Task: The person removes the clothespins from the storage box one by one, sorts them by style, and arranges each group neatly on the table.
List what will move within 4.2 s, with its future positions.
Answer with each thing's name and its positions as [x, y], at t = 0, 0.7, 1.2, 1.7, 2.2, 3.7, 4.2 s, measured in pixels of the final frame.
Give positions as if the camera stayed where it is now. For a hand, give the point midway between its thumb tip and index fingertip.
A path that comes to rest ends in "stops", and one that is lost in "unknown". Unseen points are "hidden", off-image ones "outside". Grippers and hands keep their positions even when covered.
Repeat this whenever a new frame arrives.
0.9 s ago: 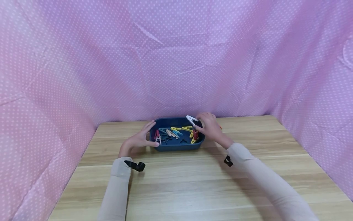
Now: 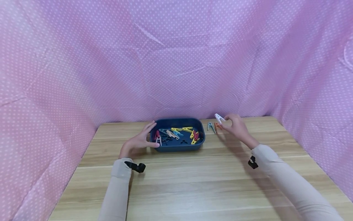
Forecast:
white clothespin: [220, 118] [226, 121] [226, 123] [225, 125] stops
right hand: [223, 123] [229, 125] [229, 127] [227, 129] [227, 130] [225, 127] [216, 124]

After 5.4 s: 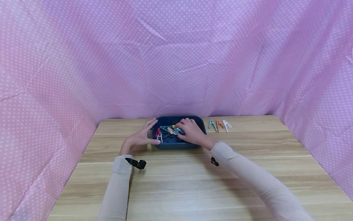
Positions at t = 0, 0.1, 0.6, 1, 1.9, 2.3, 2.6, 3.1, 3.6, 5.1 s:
beige clothespin: [172, 131] [172, 131] [171, 131] [171, 130] [175, 130] [174, 130] [175, 131] [176, 133] [175, 131] [189, 122]
right hand: [175, 131] [173, 132] [170, 132] [171, 133] [176, 133] [174, 132] [176, 133] [177, 134] [177, 132] [191, 124]

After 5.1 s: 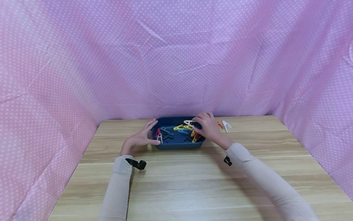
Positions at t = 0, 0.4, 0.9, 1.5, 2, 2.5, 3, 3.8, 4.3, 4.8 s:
beige clothespin: [189, 123] [199, 121] [212, 120] [228, 117] [235, 120] [233, 122] stops
right hand: [191, 125] [201, 123] [215, 123] [230, 121] [237, 123] [235, 125] [235, 126] [235, 127] [234, 126] [233, 125]

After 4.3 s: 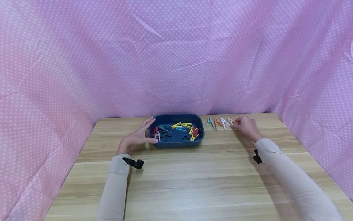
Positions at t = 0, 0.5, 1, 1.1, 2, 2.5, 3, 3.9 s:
right hand: [233, 124] [232, 123] [231, 123] [231, 123] [231, 123] [231, 122] [230, 120] [184, 119]

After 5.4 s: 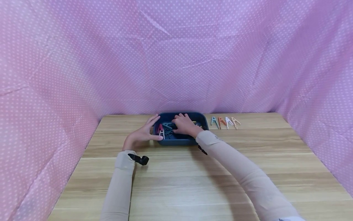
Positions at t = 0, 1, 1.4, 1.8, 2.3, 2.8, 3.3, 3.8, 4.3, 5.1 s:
dark teal clothespin: [168, 126] [170, 125] [173, 125] [180, 124] [192, 122] [211, 119] [227, 119] [237, 116] [243, 117] [243, 119]
right hand: [171, 128] [174, 128] [177, 126] [184, 125] [196, 124] [215, 122] [232, 123] [241, 121] [247, 121] [246, 124]

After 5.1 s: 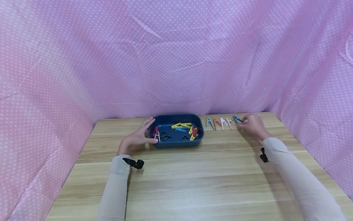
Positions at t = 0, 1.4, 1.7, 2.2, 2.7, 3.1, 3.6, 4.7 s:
right hand: [241, 124] [240, 126] [239, 126] [239, 126] [235, 121] [222, 116] [194, 117] [158, 136]

